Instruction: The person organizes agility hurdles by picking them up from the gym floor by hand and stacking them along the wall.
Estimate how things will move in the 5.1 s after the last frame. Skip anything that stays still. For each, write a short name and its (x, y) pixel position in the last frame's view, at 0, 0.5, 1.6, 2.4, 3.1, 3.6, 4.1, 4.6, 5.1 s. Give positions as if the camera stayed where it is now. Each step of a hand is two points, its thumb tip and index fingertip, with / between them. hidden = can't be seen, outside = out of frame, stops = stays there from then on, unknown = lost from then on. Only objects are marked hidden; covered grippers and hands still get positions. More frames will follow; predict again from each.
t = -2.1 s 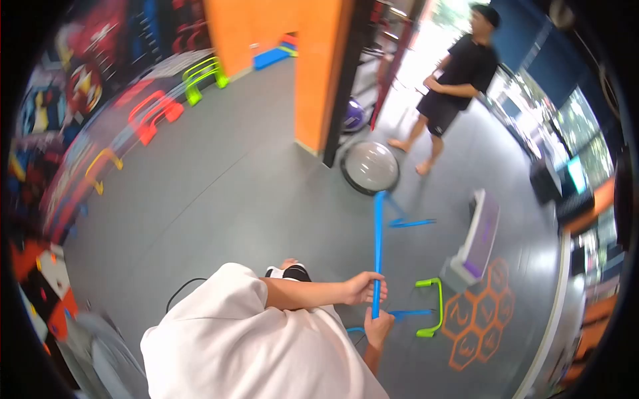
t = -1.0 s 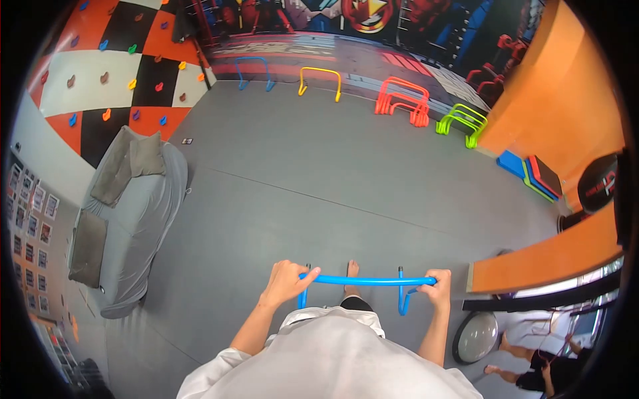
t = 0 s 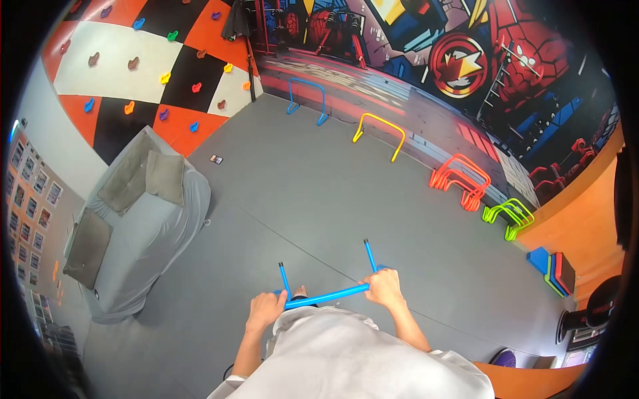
blue agility hurdle: (327, 296) (302, 201) (274, 90) (297, 89) (315, 92) stops
left hand: (286, 293)/(274, 309) (265, 176)/(257, 189) (259, 78)/(253, 83) (286, 79)/(287, 80) (294, 73)/(298, 72) (305, 60)/(306, 62) (281, 75)/(283, 78) (286, 116)/(288, 120) (221, 169)/(221, 176)
right hand: (364, 285)/(365, 286) (334, 190)/(340, 194) (288, 80)/(294, 81) (310, 86)/(312, 90) (309, 78)/(317, 78) (297, 61)/(303, 61) (253, 88)/(253, 91) (221, 117)/(216, 123) (182, 165)/(177, 173)

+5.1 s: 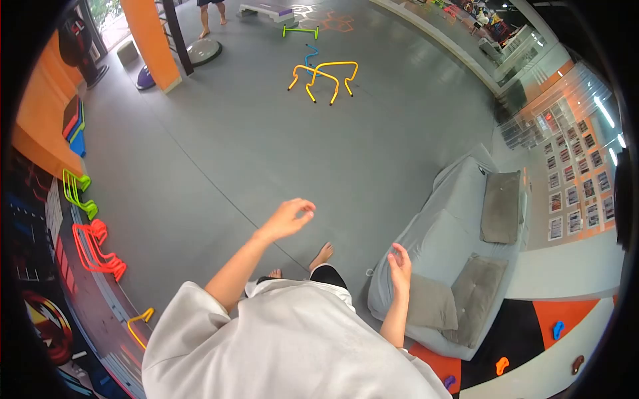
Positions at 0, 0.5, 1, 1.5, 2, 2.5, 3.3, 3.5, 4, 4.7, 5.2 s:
yellow agility hurdle: (336, 63) (336, 63) (336, 63) (336, 63) (336, 63) (336, 63) (336, 63) (330, 57) (346, 68) (351, 28) (409, 59)
left hand: (312, 214)/(314, 208) (310, 145)/(308, 144) (342, 66)/(342, 69) (352, 33)/(351, 35) (326, 40)/(326, 45) (332, 52)/(330, 55) (333, 64)/(328, 61) (329, 59)/(325, 55) (342, 66)/(341, 67) (381, 26)/(376, 20) (420, 72)/(420, 75)
right hand: (389, 257)/(394, 245) (394, 122)/(391, 111) (420, 9)/(421, 10) outside outside (366, 32)/(364, 32) (378, 49)/(376, 51) (378, 53)/(377, 55) (378, 53)/(374, 53) (372, 32)/(371, 34) (401, 42)/(397, 40)

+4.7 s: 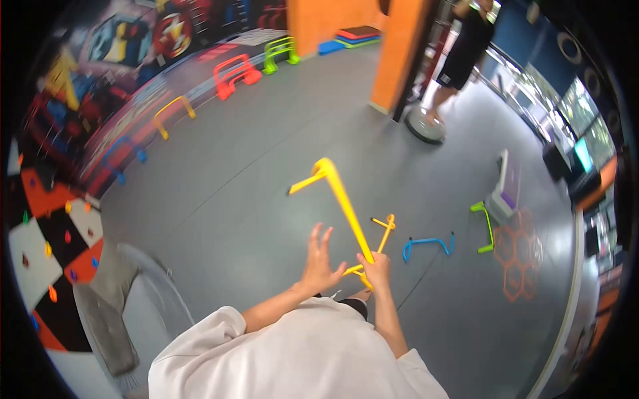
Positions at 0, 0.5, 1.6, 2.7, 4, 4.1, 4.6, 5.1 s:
yellow agility hurdle: (346, 206) (220, 272) (178, 182) (159, 100) (169, 105) stops
left hand: (346, 257)/(339, 231) (198, 288)/(195, 288) (154, 192)/(152, 199) (145, 106)/(143, 110) (160, 110)/(159, 110) (158, 108)/(157, 108) (155, 83)/(156, 84) (154, 82)/(155, 83)
right hand: (357, 254)/(360, 258) (243, 261)/(243, 248) (197, 158)/(203, 157) (172, 85)/(174, 85) (178, 98)/(178, 97) (175, 96)/(175, 94) (165, 74)/(166, 74) (159, 71)/(162, 70)

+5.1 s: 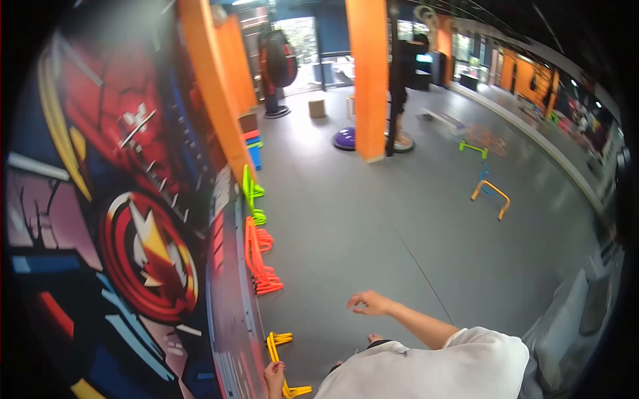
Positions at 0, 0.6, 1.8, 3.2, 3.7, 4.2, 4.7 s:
left hand: (280, 364)/(282, 363) (424, 272)/(424, 272) (472, 176)/(472, 175) (506, 150)/(506, 150) (502, 148)/(502, 148) (510, 152)/(509, 152) (507, 159)/(506, 159)
right hand: (354, 312)/(348, 307) (491, 272)/(490, 269) (508, 206)/(511, 204) (527, 167)/(528, 170) (529, 162)/(528, 163) (533, 161)/(532, 163) (524, 170)/(522, 173)

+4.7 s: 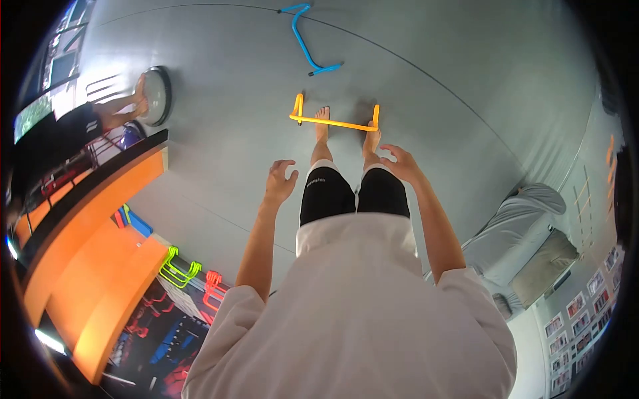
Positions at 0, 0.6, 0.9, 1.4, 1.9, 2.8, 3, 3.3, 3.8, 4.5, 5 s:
yellow agility hurdle: (334, 123) (332, 121) (328, 130) (288, 139) (328, 214) (359, 373) (382, 340) (397, 350) (361, 356) (329, 361) (306, 378)
left hand: (296, 174)/(292, 163) (307, 129)/(305, 127) (306, 122)/(303, 126) (259, 156)/(261, 176) (286, 259)/(305, 269) (389, 354)/(397, 349) (404, 338)/(407, 335) (411, 343)/(417, 339) (378, 356)/(384, 355) (344, 360)/(349, 358) (317, 378)/(322, 379)
right hand: (381, 158)/(383, 147) (360, 136)/(362, 122) (361, 136)/(361, 135) (311, 107)/(314, 106) (330, 128)/(362, 130) (366, 375)/(375, 368) (381, 353)/(380, 348) (381, 347)/(372, 354) (339, 348)/(336, 347) (313, 356)/(309, 355) (291, 370)/(289, 370)

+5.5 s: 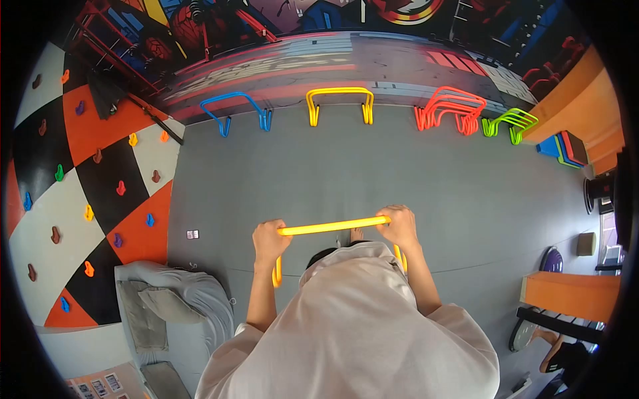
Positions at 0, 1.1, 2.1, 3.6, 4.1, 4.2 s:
yellow agility hurdle: (334, 225) (327, 115) (342, 48) hidden hidden hidden
left hand: (289, 233)/(284, 230) (308, 118)/(308, 119) (329, 53)/(333, 55) (397, 353)/(397, 356) (416, 397)/(416, 398) outside
right hand: (380, 220)/(379, 214) (345, 125)/(347, 125) (381, 56)/(389, 55) (311, 374)/(315, 379) outside outside

